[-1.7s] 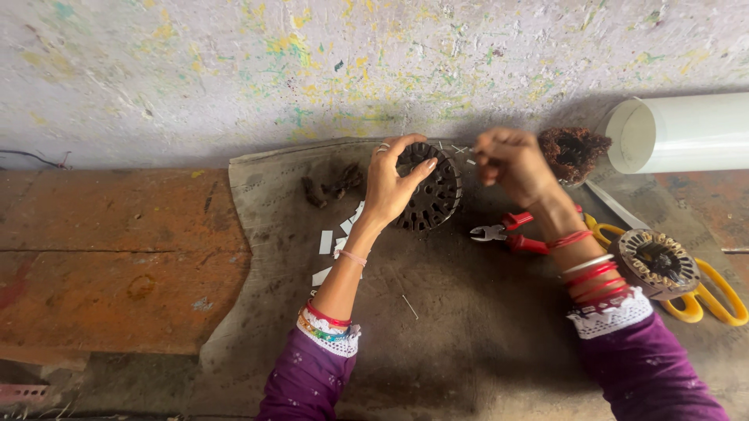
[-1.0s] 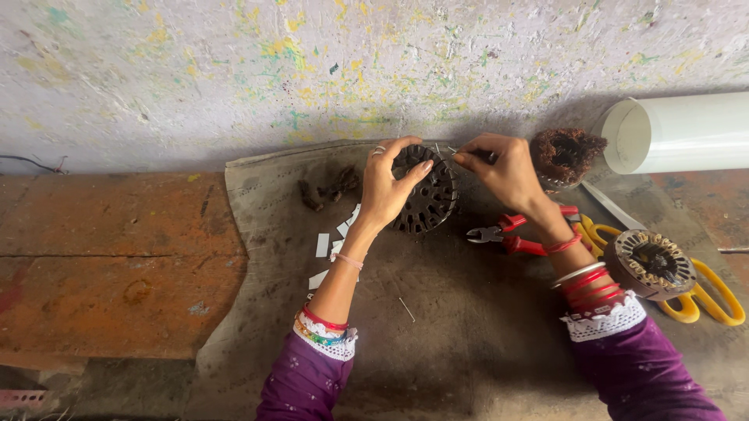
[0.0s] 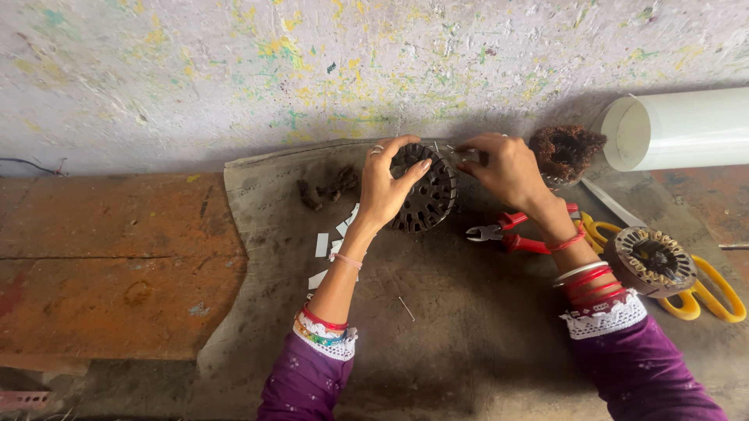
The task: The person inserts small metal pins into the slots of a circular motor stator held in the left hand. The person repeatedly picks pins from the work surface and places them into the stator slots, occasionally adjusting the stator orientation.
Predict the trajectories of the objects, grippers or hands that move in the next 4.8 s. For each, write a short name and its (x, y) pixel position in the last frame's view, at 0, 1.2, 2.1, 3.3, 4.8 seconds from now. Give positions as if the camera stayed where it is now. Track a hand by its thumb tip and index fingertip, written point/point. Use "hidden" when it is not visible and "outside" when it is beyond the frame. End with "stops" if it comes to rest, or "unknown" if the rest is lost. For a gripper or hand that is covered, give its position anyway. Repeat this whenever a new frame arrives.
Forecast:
small dark flexible strip: (460, 158) (455, 172) (449, 169) (449, 164) hidden
right hand: (461, 163)/(460, 148) (461, 174)/(464, 169) (449, 167)/(453, 177) (451, 163)/(455, 173) (498, 120)/(500, 118)

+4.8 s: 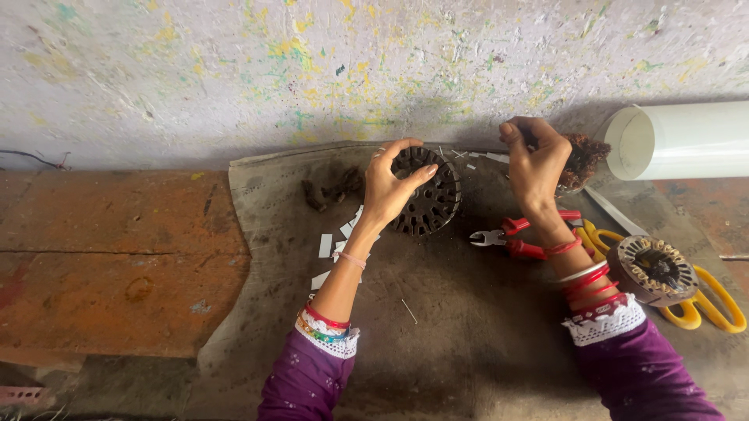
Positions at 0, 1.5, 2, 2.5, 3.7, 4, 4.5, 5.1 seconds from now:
small dark flexible strip: hidden (478, 134) (442, 158) (427, 136) (447, 153) (438, 162) (429, 158) (449, 169)
left hand: (436, 169)/(420, 148) (460, 184)/(428, 127) (454, 178)/(439, 134) (423, 154)/(420, 154) (449, 181)/(445, 144) (444, 177)/(442, 144) (426, 154)/(415, 156) (445, 180)/(443, 174)
right hand: (504, 125)/(506, 123) (484, 143)/(487, 135) (453, 155)/(444, 153) (465, 152)/(462, 134) (446, 159)/(445, 178) (454, 171)/(459, 179) (426, 196)/(445, 125) (455, 159)/(461, 152)

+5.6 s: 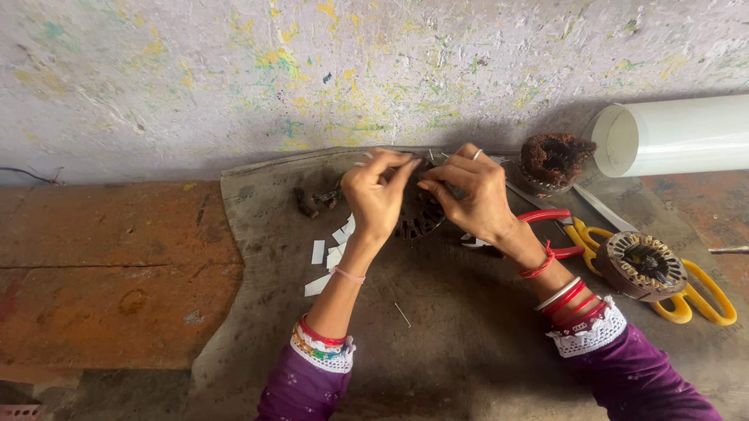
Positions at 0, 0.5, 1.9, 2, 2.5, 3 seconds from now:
small dark flexible strip: (419, 171) (438, 166) (438, 164) (431, 165) (480, 148) hidden
left hand: (411, 159)/(408, 158) (426, 170)/(423, 169) (430, 168)/(426, 172) (423, 166)/(421, 170) (428, 166)/(416, 152) (429, 184)/(411, 144)
right hand: (425, 184)/(432, 175) (441, 162)/(443, 159) (456, 161)/(446, 140) (444, 188)/(441, 155) (481, 133)/(472, 133) (461, 154)/(456, 150)

